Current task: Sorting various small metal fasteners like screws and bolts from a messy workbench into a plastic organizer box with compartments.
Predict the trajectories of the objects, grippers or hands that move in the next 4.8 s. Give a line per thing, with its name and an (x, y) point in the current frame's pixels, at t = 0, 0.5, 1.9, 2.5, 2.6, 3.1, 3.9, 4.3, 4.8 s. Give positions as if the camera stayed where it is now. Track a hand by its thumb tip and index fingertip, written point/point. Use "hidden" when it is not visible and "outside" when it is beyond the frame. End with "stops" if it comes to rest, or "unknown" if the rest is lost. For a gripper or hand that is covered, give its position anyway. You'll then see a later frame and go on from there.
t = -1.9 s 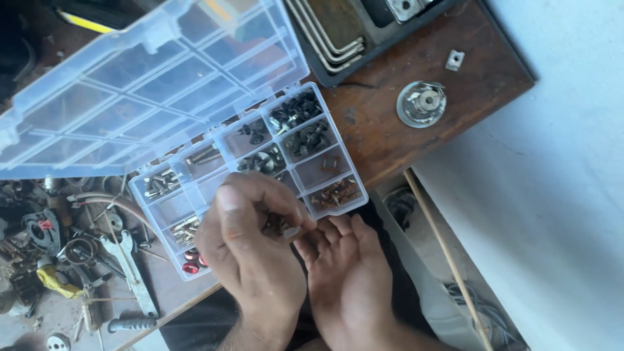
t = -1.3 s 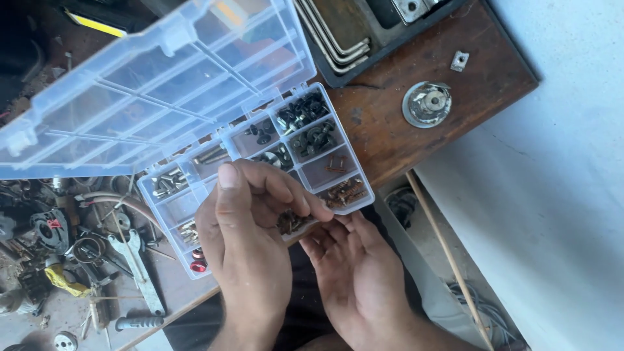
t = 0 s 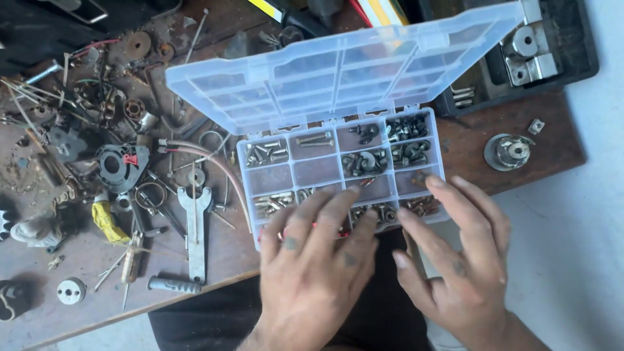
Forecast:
black plastic ring housing with red tab: (121, 166) (121, 166) (98, 162) (62, 150) (23, 171) (26, 196) stops
left hand: (375, 230)/(367, 214) (372, 239)/(376, 223) (54, 166)/(58, 186) outside outside (105, 144)/(112, 147) (139, 135)/(142, 132) (141, 125)/(146, 106) (32, 114)/(14, 97)
right hand: (395, 248)/(394, 212) (392, 243)/(393, 216) (354, 280)/(320, 238) (123, 172)/(46, 95) (139, 164)/(92, 101) (160, 123)/(162, 113) (150, 97)/(139, 80) (37, 71)/(19, 40) (143, 70)/(146, 66)

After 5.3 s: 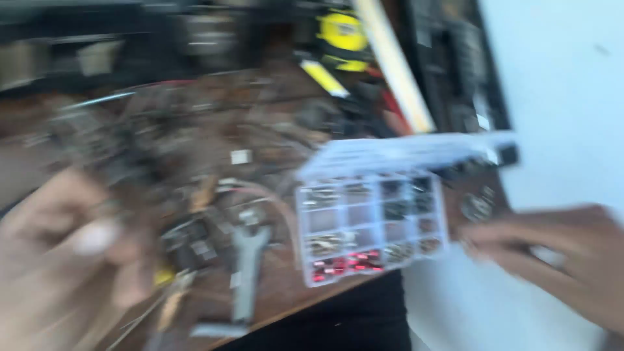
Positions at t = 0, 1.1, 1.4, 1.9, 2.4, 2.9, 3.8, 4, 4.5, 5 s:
left hand: (126, 226)/(128, 222) (408, 255)/(413, 219) (436, 254)/(438, 238) (428, 257)/(422, 252) (203, 193)/(189, 183) (185, 182)/(168, 168) (201, 106)/(211, 116) (189, 111)/(198, 120) (221, 133)/(234, 134) (222, 133)/(237, 116)
right hand: (463, 242)/(450, 229) (461, 269)/(457, 264) (476, 265)/(476, 262) (429, 268)/(425, 255) unknown

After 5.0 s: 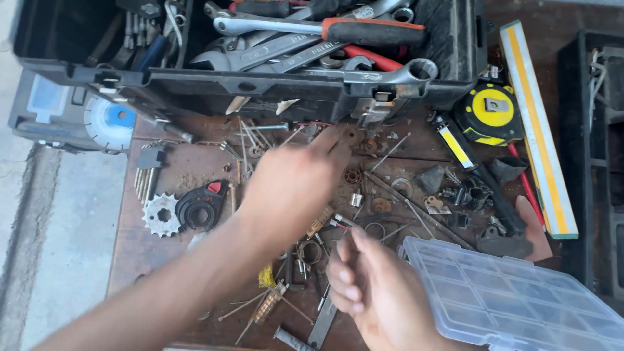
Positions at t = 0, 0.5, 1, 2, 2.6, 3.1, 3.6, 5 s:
left hand: (323, 173)/(340, 161) (281, 187)/(287, 197) (285, 160)/(288, 161) (299, 179)/(312, 177) (303, 179)/(308, 180) (311, 168)/(308, 170) (278, 201)/(291, 213) (292, 176)/(288, 187)
right hand: (354, 234)/(343, 260) (345, 241)/(360, 289) (358, 235)/(369, 282) (358, 225)/(359, 267) (352, 293)/(377, 308) (386, 296)/(389, 350) (365, 286)/(374, 337) (355, 293)/(360, 343)

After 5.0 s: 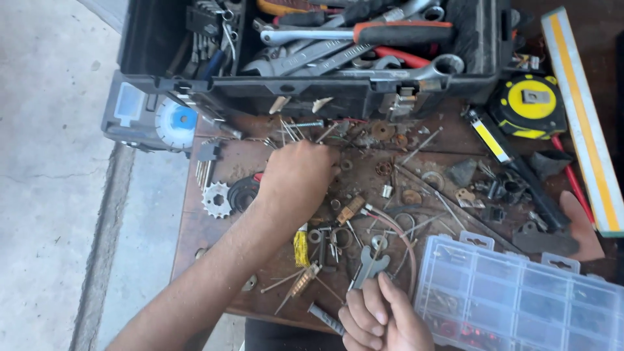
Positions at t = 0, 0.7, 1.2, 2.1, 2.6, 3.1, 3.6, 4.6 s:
rusty round metal disc: (382, 132) (382, 132) hidden hidden hidden (445, 127) (441, 131) (441, 131)
handful of small screws: hidden hidden hidden hidden hidden hidden (414, 265) (413, 307)
left hand: (322, 164)/(318, 174) (345, 206)/(339, 215) (333, 150)/(338, 155) (377, 156)/(372, 144) (389, 152)/(392, 140) (356, 143)/(363, 150) (394, 202)/(392, 205) (378, 149)/(365, 159)
right hand: (378, 272)/(381, 317) (398, 261)/(380, 288) (388, 284)/(392, 336) (420, 253)/(424, 296) (418, 270)/(423, 322) (413, 280)/(418, 331) (428, 226)/(416, 243) (418, 258)/(416, 297)

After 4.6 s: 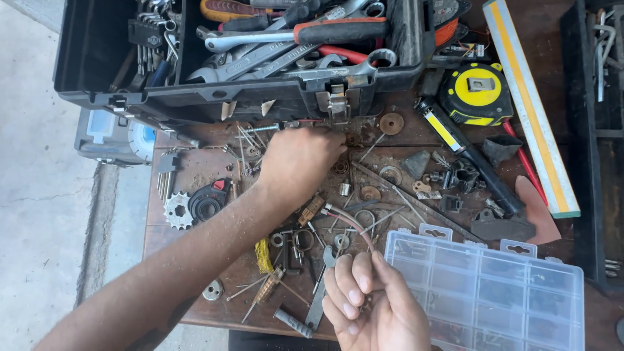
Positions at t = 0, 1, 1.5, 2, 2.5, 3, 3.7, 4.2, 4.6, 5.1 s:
clear plastic organizer box: (486, 296) (486, 296) (486, 296) (486, 296) (486, 296) (486, 296) (486, 296) (486, 296) (498, 301) (480, 287)
left hand: (337, 147)/(325, 158) (309, 176)/(312, 182) (340, 247)/(330, 220) (307, 142)/(315, 145) (331, 212)/(326, 203) (277, 142)/(281, 158) (296, 140)/(290, 146) (340, 320)/(340, 349) outside outside/(505, 280)
right hand: (371, 253)/(368, 292) (348, 247)/(351, 290) (364, 227)/(353, 246) (381, 246)/(382, 288) (378, 216)/(382, 249) (389, 233)/(397, 280) (369, 238)/(376, 286) unknown

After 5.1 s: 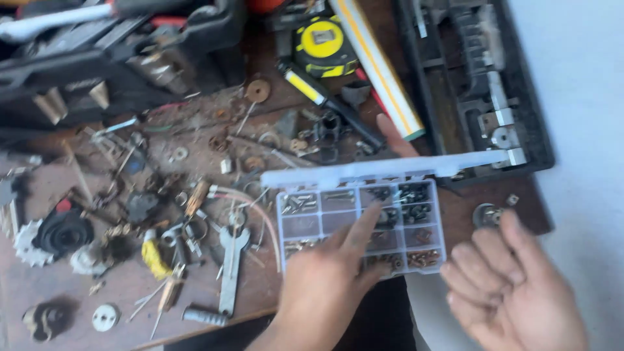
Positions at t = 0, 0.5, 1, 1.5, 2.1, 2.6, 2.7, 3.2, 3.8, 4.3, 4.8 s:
handful of small screws: hidden (445, 280) (421, 295) hidden hidden (388, 259) (390, 261) (378, 271) stops
left hand: (389, 274)/(377, 209) (357, 304)/(347, 287) (381, 306)/(372, 299) (383, 291)/(370, 296) (364, 283)/(374, 280) (353, 289)/(366, 281) (356, 286)/(365, 281) (381, 279)/(366, 266) (380, 266)/(373, 260) (381, 273)/(370, 266) (377, 284)/(372, 270)
right hand: (506, 215)/(516, 279) (478, 246)/(451, 240) (448, 280)/(409, 258) (442, 217)/(429, 255) (417, 245)/(392, 260) (413, 242)/(383, 256) (417, 245)/(385, 256) (430, 267)/(391, 257) (445, 307)/(405, 234) (398, 289)/(394, 260) (401, 294)/(399, 260)

